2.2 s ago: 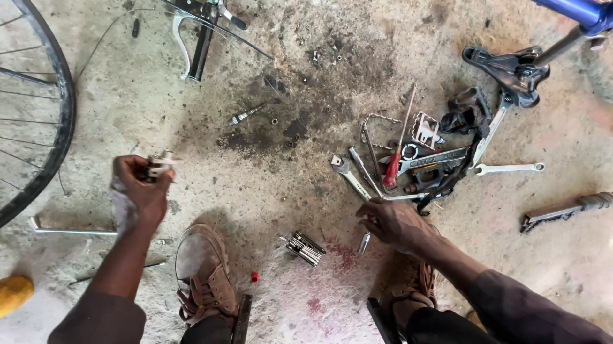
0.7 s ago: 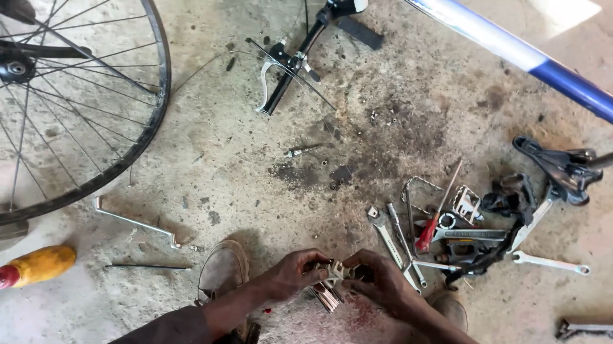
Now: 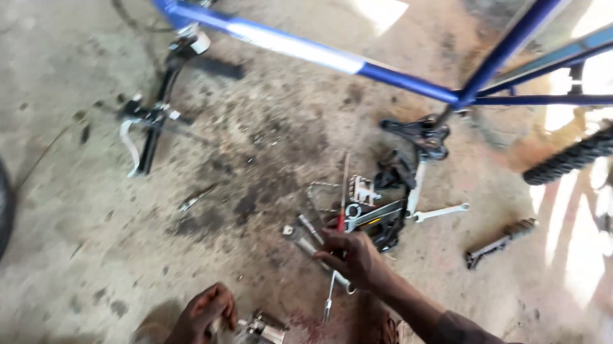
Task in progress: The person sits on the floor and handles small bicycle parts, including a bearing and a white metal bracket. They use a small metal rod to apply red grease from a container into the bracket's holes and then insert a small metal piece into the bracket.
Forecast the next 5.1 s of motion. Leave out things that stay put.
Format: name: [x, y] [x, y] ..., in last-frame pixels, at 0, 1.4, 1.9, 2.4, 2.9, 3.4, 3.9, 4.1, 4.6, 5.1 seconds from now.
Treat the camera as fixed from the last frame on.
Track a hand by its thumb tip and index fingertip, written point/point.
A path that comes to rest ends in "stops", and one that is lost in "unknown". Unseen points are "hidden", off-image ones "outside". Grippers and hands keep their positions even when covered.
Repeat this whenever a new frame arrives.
white metal bracket (pedal body): [216, 327] [338, 250] [288, 231] [413, 270] [440, 265] [326, 200] [209, 236] [198, 269] [252, 285] [246, 282]
tan container of red grease: hidden outside outside outside [486, 321] [440, 262] [452, 262] stops
black rag: [395, 180] [349, 219] [422, 189] stops
left hand: [223, 298]/[225, 308] [351, 226]/[353, 226] [309, 209]/[310, 212] [424, 296]/[420, 254] [456, 297]/[449, 248] [333, 225]/[334, 185] [212, 258]/[226, 221] [200, 280]/[213, 251] [261, 306]/[260, 278] [252, 289]/[261, 284]
right hand: [318, 259]/[326, 259] [382, 244]/[379, 217] [560, 272]/[561, 288] outside/[482, 337] [474, 332]/[494, 297] [421, 276]/[447, 247] [389, 257]/[395, 239] [377, 250]/[380, 253] [396, 234]/[401, 236] [390, 250]/[394, 246]

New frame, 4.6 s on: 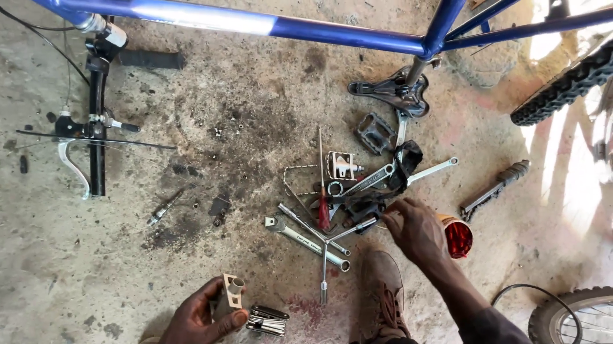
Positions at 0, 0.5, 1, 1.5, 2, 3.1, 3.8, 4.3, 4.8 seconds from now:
white metal bracket (pedal body): [232, 295] [227, 292] [233, 305] [223, 314] [222, 318] [246, 281] [272, 318] [254, 308] [249, 296]
thin small rod: [381, 226] [382, 230] hidden hidden hidden [296, 272] [295, 281] [295, 286] [288, 289]
left hand: [242, 318]/[243, 285] [234, 300]/[245, 290] [253, 333]/[252, 291] [215, 288]/[240, 298] [220, 292]/[240, 274] [281, 271]/[281, 273] [304, 306]/[311, 311] [288, 301]/[288, 284] [278, 295]/[272, 299]
right hand: [383, 216]/[389, 217] [380, 231]/[385, 227] [381, 230]/[385, 225] [382, 224]/[386, 225] [383, 234]/[387, 236] [312, 278]/[314, 271] [324, 273]/[318, 289] [304, 293]/[309, 305] [295, 299]/[302, 300]

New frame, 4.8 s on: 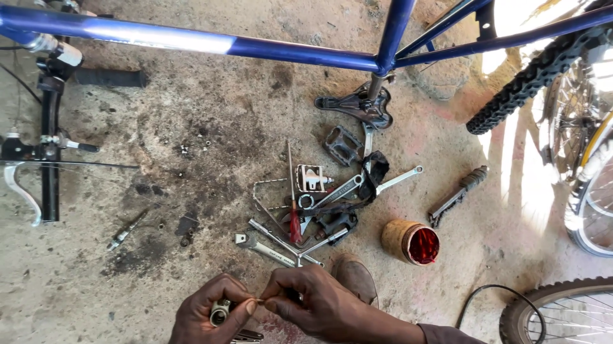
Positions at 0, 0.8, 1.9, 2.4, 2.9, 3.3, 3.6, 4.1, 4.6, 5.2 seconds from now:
white metal bracket (pedal body): [220, 312] [213, 307] [226, 300] hidden hidden hidden hidden hidden hidden hidden
thin small rod: [260, 301] [264, 271] hidden hidden hidden hidden hidden hidden hidden hidden
left hand: [251, 308]/[244, 314] [253, 305]/[249, 279] [258, 325]/[237, 252] unknown
right hand: [265, 310]/[272, 310] [277, 275]/[285, 281] [262, 313]/[252, 301] unknown

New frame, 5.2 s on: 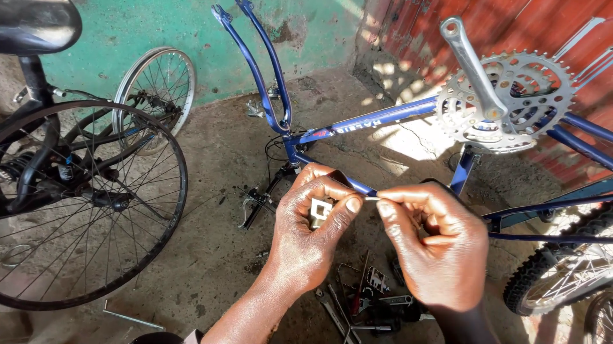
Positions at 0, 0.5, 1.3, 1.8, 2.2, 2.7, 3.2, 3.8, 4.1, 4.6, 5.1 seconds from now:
white metal bracket (pedal body): [321, 212] [310, 194] [356, 212] [409, 252] [425, 254] [423, 255] [426, 258] [423, 227] [364, 209] [329, 201] [333, 204]
thin small rod: [372, 199] [346, 205] [441, 326] outside outside outside outside [537, 249] [419, 204] [382, 220] [396, 209]
left hand: [357, 204]/[352, 211] [344, 195]/[340, 207] [376, 217]/[377, 217] [424, 272]/[420, 255] [442, 271]/[437, 257] [440, 271]/[436, 257] [443, 275]/[439, 259] [432, 257]/[441, 212] [390, 245]/[388, 184] [364, 238]/[348, 170] [368, 236]/[350, 176]
right hand: [387, 210]/[383, 202] [352, 222]/[350, 219] [532, 319]/[527, 316] outside outside outside outside [569, 279]/[575, 271] [450, 230]/[448, 215] [412, 246]/[421, 235] [425, 234]/[433, 224]

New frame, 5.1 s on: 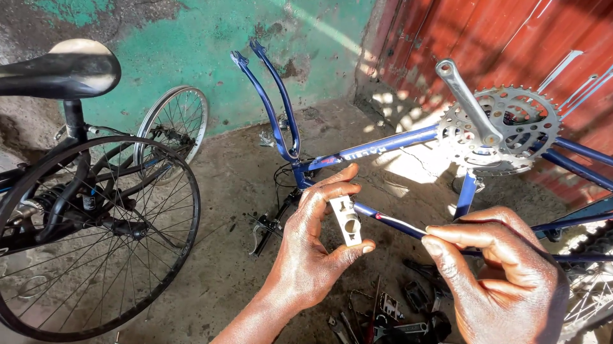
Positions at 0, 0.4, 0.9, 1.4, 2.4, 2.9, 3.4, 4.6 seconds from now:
white metal bracket (pedal body): [347, 220] [345, 220] [346, 214] [346, 214] [327, 206] [333, 210] [334, 210] [345, 218]
thin small rod: [402, 224] [405, 222] [410, 210] [413, 207] [367, 228] [359, 230] stops
left hand: [379, 247]/[361, 195] [376, 246]/[359, 195] [376, 238]/[356, 190] [375, 237]/[353, 185] [292, 188]/[336, 195] [298, 192]/[339, 201] [299, 192]/[338, 203] [310, 200]/[350, 207]
right hand: [429, 245]/[436, 235] [434, 240]/[437, 231] [435, 227]/[438, 213] [435, 228]/[434, 217] [383, 257]/[386, 252] [374, 254]/[380, 255] [372, 258]/[378, 251] [370, 253]/[372, 243]

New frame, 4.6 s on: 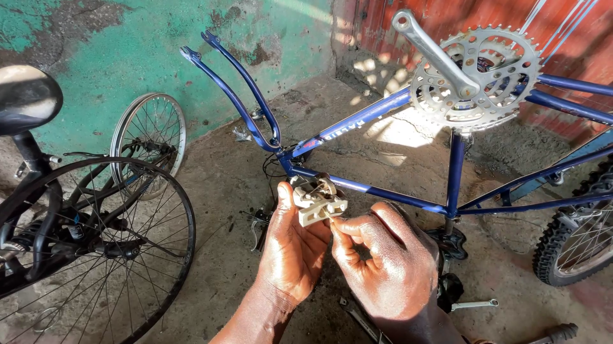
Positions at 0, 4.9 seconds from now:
white metal bracket (pedal body): [320, 203] [368, 266]
left hand: [278, 191]/[325, 189] [393, 284]/[358, 224]

